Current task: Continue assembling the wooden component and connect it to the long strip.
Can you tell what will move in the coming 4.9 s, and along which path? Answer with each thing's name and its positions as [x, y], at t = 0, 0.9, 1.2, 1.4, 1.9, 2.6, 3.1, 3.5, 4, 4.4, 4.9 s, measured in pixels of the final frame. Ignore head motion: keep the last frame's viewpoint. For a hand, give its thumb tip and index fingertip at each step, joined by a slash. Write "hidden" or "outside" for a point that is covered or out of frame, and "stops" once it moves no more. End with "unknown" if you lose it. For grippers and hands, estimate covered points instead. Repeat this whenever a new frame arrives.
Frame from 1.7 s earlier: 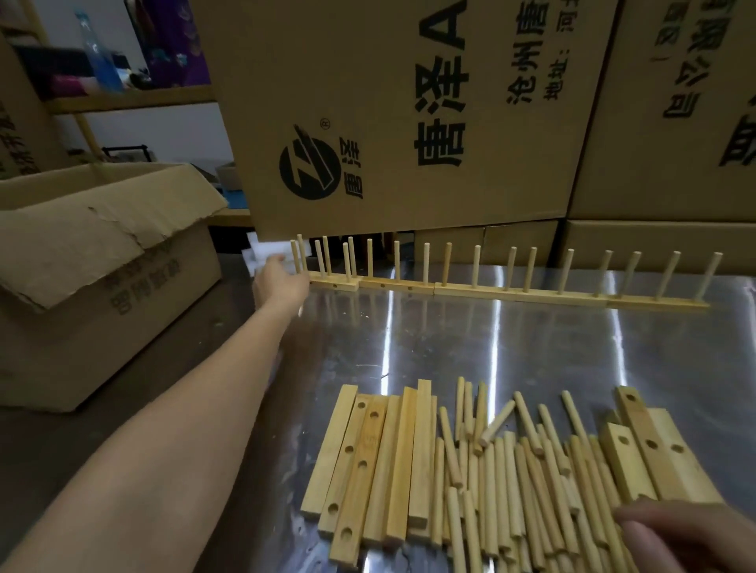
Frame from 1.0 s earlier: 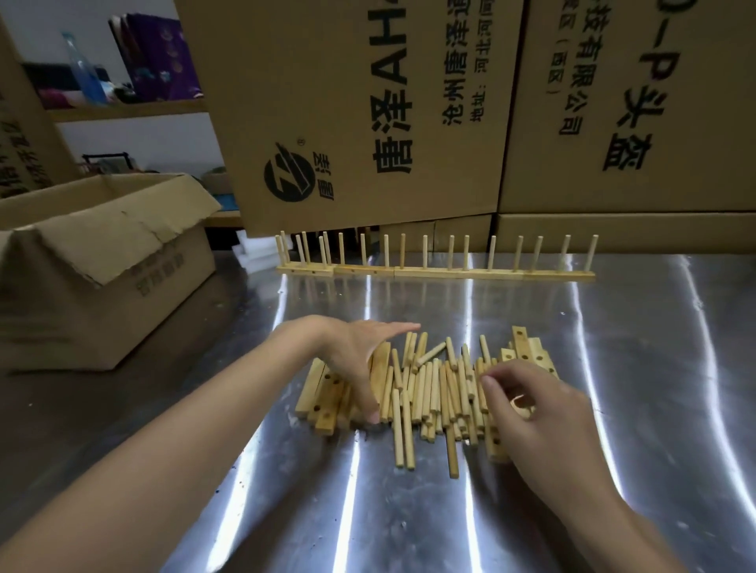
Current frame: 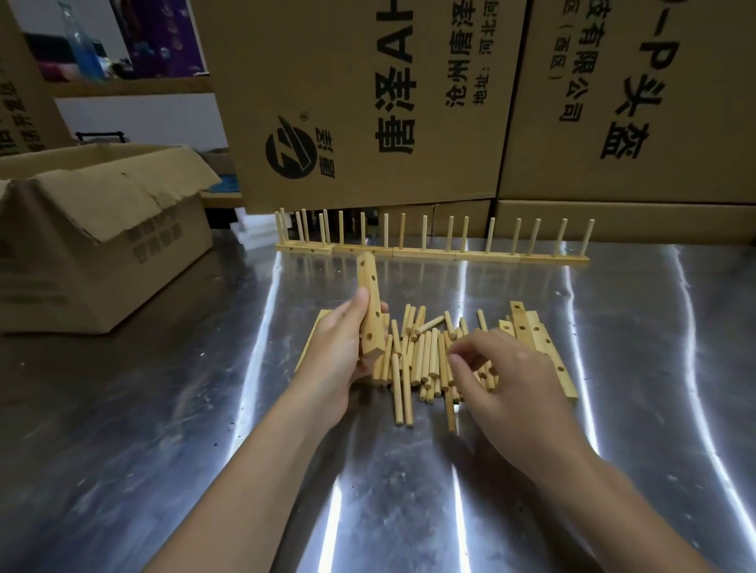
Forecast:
pale wooden bar with three holes: [370, 305] [381, 296] [378, 295] [388, 302] [416, 315] [432, 333] [447, 304] [446, 295] [427, 309] [435, 310] [455, 303]
darker wooden dowel: [450, 411] [458, 378] [462, 364] [440, 341] [443, 348] [493, 323] [503, 326] [480, 310] [485, 305] [477, 313] [482, 315]
left hand: [364, 289]/[390, 312] [377, 294]/[390, 304] [373, 293]/[391, 305] [386, 302]/[399, 310] [419, 312]/[439, 315] [438, 326]/[462, 296] [434, 321]/[458, 279] [429, 318]/[453, 278] [421, 311]/[449, 282] [429, 315]/[456, 283] [439, 326]/[464, 285]
right hand: [454, 360]/[449, 364] [448, 413]/[480, 429] [472, 370]/[487, 396] [463, 359]/[472, 353] [452, 346]/[450, 348] [489, 315]/[483, 326] [486, 321]/[483, 350] [484, 313]/[468, 352] [495, 315]/[504, 315] [482, 325]/[486, 315] [491, 319]/[475, 340]

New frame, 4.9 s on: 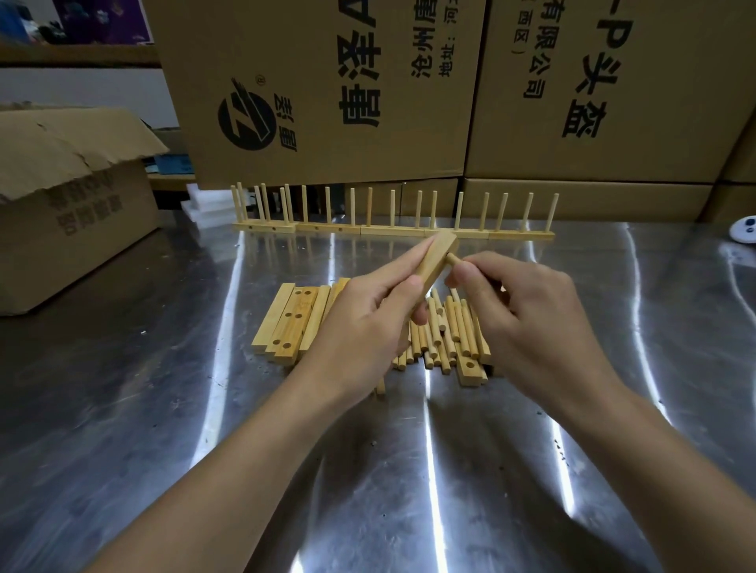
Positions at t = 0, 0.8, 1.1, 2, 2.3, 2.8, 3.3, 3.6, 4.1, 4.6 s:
pale wooden bar with three holes: [425, 274] [428, 286] [399, 351] [393, 356] [398, 360] [386, 351] [392, 410] [395, 415] [394, 348] [379, 420]
darker wooden dowel: [456, 262] [493, 287] [437, 299] [457, 307] [459, 309] [433, 299] [445, 302] [444, 309] [462, 289] [478, 324]
left hand: [410, 276]/[436, 231] [422, 283]/[445, 259] [408, 268]/[434, 324] [399, 299]/[415, 337] [395, 269]/[429, 337] [403, 255]/[420, 330] [414, 269]/[428, 330] [416, 270]/[433, 330] [395, 253]/[421, 310] [437, 274]/[441, 333]
right hand: [465, 265]/[449, 290] [492, 240]/[467, 270] [444, 287]/[439, 309] [422, 298]/[454, 347] [426, 300]/[447, 346] [438, 268]/[472, 338] [461, 274]/[488, 334] [462, 276]/[481, 336] [492, 231]/[471, 252] [520, 227]/[510, 265]

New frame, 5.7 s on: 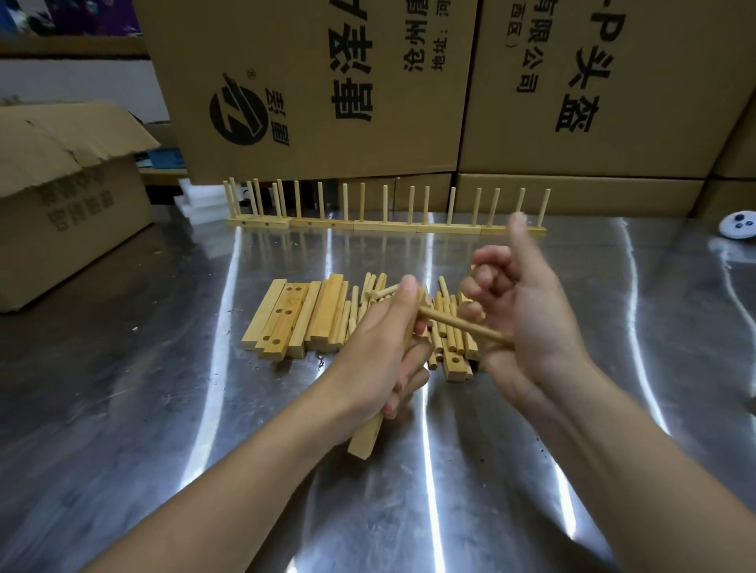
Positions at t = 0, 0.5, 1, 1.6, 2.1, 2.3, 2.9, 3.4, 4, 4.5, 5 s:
pale wooden bar with three holes: [372, 423] [352, 379] [355, 372] [310, 315] [320, 318] [327, 322] [331, 325] [329, 322] [344, 324] [339, 353] [356, 366]
darker wooden dowel: [467, 326] [433, 295] [400, 280] [337, 234] [339, 234] [354, 239] [380, 261] [374, 252] [399, 256] [398, 275] [432, 306]
wooden dowel: hidden hidden hidden hidden [412, 284] [391, 290] [372, 304] [370, 318] [387, 326] [388, 353] [394, 358]
left hand: [417, 279]/[426, 333] [378, 248]/[405, 312] [370, 245]/[402, 300] [296, 241]/[324, 268] [309, 249]/[335, 274] [323, 250]/[349, 280] [332, 248]/[355, 287] [326, 242]/[350, 282] [341, 234]/[364, 284] [331, 253]/[362, 301] [373, 266]/[395, 321]
right hand: [517, 215]/[477, 260] [410, 282]/[416, 325] [414, 268]/[403, 296] [408, 352]/[405, 319] [453, 257]/[444, 263] [435, 266]/[424, 274] [402, 292]/[400, 297] [406, 312]/[379, 322] [371, 321]/[355, 343] [351, 336]/[366, 371] [365, 357]/[391, 401]

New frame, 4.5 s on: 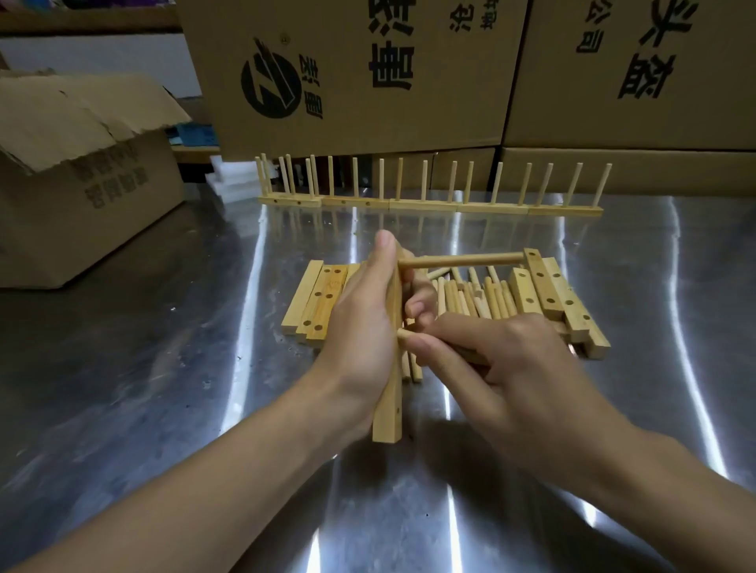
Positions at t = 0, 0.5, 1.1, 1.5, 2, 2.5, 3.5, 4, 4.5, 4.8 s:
pale wooden bar with three holes: [392, 346] [412, 361] [404, 361] [414, 371] [429, 338] [384, 318] [379, 313] stops
darker wooden dowel: [462, 260] [502, 296] [481, 289] [488, 301] [501, 267] [392, 217] [390, 218] [406, 225] [413, 229] [413, 228]
wooden dowel: [455, 350] [461, 355] [468, 361] [476, 371] [495, 328] [397, 269] [404, 263] [418, 274] [425, 279] [425, 278]
pale wooden dowel: hidden hidden hidden hidden hidden hidden [441, 351] [431, 328] [421, 403] [418, 367]
left hand: [385, 233]/[418, 288] [435, 249]/[456, 311] [405, 251]/[451, 308] [417, 259]/[469, 318] [436, 257]/[457, 291] [372, 253]/[413, 284] [358, 243]/[388, 298] [365, 242]/[391, 280] [366, 245]/[390, 282] [367, 243]/[398, 289]
right hand: [411, 328]/[429, 369] [425, 352]/[453, 402] [430, 355]/[452, 389] [435, 362]/[465, 400] [463, 323]/[463, 325] [479, 342]/[479, 299] [480, 317]/[476, 319] [479, 304]/[482, 309] [447, 358]/[415, 364] [432, 353]/[417, 376]

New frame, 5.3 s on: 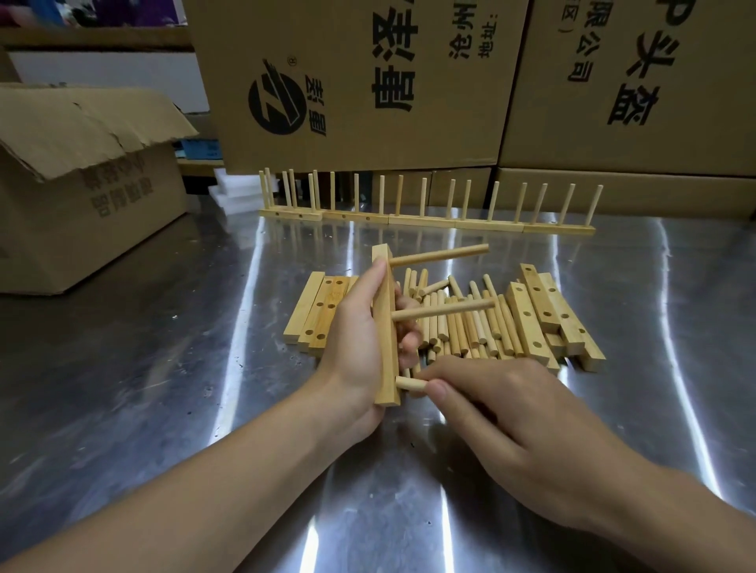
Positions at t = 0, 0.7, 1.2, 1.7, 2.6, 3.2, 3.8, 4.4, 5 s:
pale wooden bar with three holes: [385, 325] [401, 329] [396, 313] [401, 290] [470, 274] [470, 328] [479, 334] [491, 343] [501, 356]
darker wooden dowel: [439, 254] [472, 261] [450, 257] [442, 236] [410, 224] [403, 277] [406, 286] [427, 295] [434, 303]
wooden dowel: [443, 310] [463, 329] [459, 305] [475, 262] [502, 202] [486, 267] [485, 273] [508, 281] [527, 293]
pale wooden dowel: [418, 386] [413, 394] [453, 380] [455, 356] [561, 228] [544, 275] [545, 275] [567, 306] hidden
left hand: [387, 258]/[411, 301] [405, 253]/[431, 287] [389, 248]/[414, 282] [382, 242]/[411, 278] [416, 270]/[401, 241] [418, 357]/[414, 213] [415, 363]/[411, 238] [441, 373]/[438, 244] [446, 379]/[449, 249]
right hand: [425, 388]/[440, 417] [415, 392]/[422, 416] [420, 389]/[435, 399] [442, 367]/[464, 399] [493, 337]/[553, 207] [506, 373]/[520, 246] [520, 368]/[524, 240] [505, 367]/[513, 231] [500, 385]/[502, 263]

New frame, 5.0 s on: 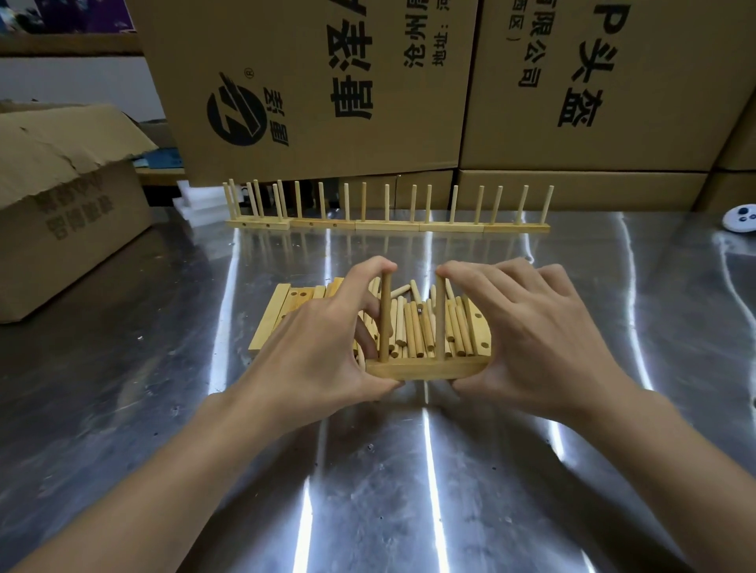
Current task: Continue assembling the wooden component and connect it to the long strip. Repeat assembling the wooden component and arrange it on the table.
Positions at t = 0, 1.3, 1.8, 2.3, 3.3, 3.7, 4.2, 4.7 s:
pale wooden bar with three holes: [430, 369] [322, 227] [327, 222] [321, 223] stops
darker wooden dowel: [385, 315] [300, 201] hidden hidden [296, 195] stops
wooden dowel: [441, 317] [323, 200] stops
golden wooden bar with three holes: hidden [331, 318] [331, 318] [331, 318] [331, 318] [364, 267] [311, 251] [336, 249]
left hand: [399, 385]/[395, 265] [300, 232]/[301, 185] [319, 225]/[303, 182] [314, 215]/[299, 157] [403, 234]/[380, 189] [293, 212]/[416, 252] [283, 227]/[334, 251] [332, 246]/[350, 250]
right hand: [449, 387]/[447, 274] [441, 333]/[425, 272] unknown

